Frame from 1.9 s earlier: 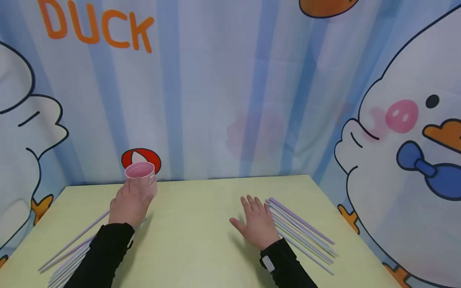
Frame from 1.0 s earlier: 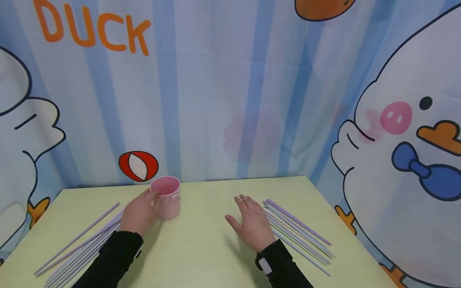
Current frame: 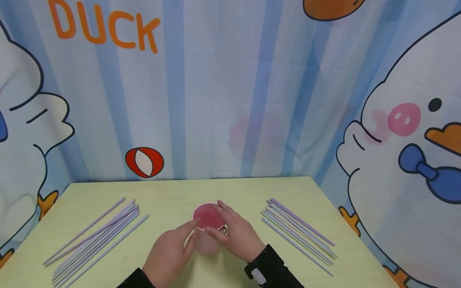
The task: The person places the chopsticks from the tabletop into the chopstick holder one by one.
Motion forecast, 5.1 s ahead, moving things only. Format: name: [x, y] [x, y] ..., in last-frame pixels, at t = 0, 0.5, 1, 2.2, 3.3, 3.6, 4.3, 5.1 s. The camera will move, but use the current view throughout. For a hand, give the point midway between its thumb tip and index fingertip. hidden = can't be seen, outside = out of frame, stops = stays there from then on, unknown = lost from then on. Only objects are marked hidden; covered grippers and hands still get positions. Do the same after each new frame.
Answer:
blue chopstick: [109, 250] [109, 250] [112, 249] [161, 178] [187, 199] [191, 205] [194, 208] [196, 204]
left hand: [200, 221] [144, 220] [143, 218] [151, 156] [185, 179] [190, 185] [192, 191] [130, 210]

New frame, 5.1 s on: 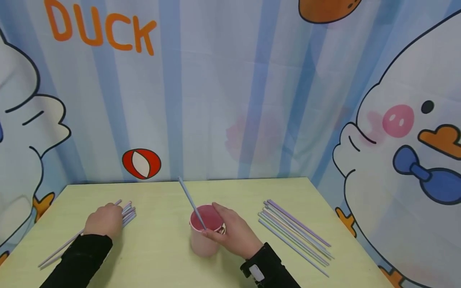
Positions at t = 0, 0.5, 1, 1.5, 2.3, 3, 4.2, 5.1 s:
purple chopstick: [87, 238] [87, 238] [86, 238] [96, 214] [152, 179] [177, 189] [186, 201] [191, 206]
left hand: [126, 212] [124, 214] [122, 214] [124, 194] [146, 160] [173, 172] [185, 189] [173, 200]

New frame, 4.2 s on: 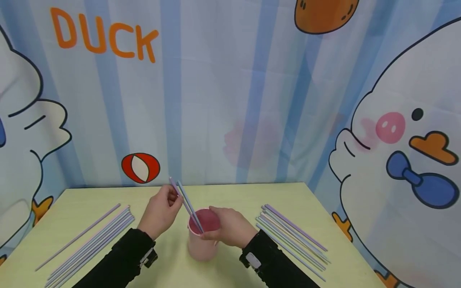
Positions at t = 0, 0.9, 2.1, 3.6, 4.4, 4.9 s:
blue chopstick: [97, 254] hidden [97, 252] [123, 231] [152, 186] [170, 187]
left hand: [184, 193] [172, 203] [127, 224] [148, 210] [149, 161] [166, 164]

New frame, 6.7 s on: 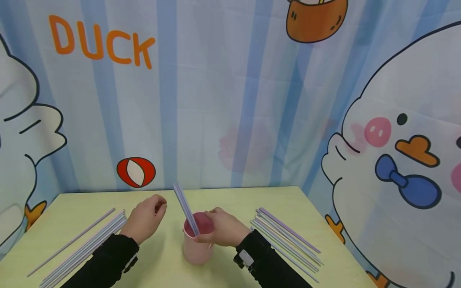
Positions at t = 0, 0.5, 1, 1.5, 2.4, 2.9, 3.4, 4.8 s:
purple chopstick: [88, 256] [88, 256] [89, 256] [97, 253] [120, 236] [135, 212] [150, 183] [182, 207]
left hand: [170, 201] [123, 221] [122, 227] [131, 230] [142, 217] [144, 188] [146, 162] [181, 192]

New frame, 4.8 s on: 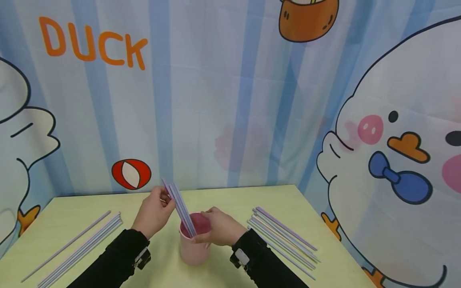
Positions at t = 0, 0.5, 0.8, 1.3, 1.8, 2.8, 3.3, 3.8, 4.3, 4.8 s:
pale green chopstick: [84, 256] [84, 256] [84, 256] [83, 256] [83, 257] [97, 256] [109, 253] [128, 224] [146, 191] [160, 188]
left hand: [176, 193] [180, 200] [172, 200] [128, 213] [113, 229] [128, 234] [139, 227] [144, 196] [146, 168] [157, 167]

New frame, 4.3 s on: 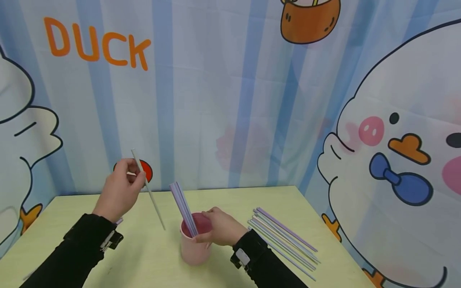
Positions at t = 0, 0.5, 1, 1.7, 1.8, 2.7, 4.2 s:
pale green chopstick: [148, 190] [162, 187] [171, 198] [180, 210] stops
left hand: [148, 167] [159, 167] [168, 179] [179, 199] [181, 201] [158, 212] [113, 229]

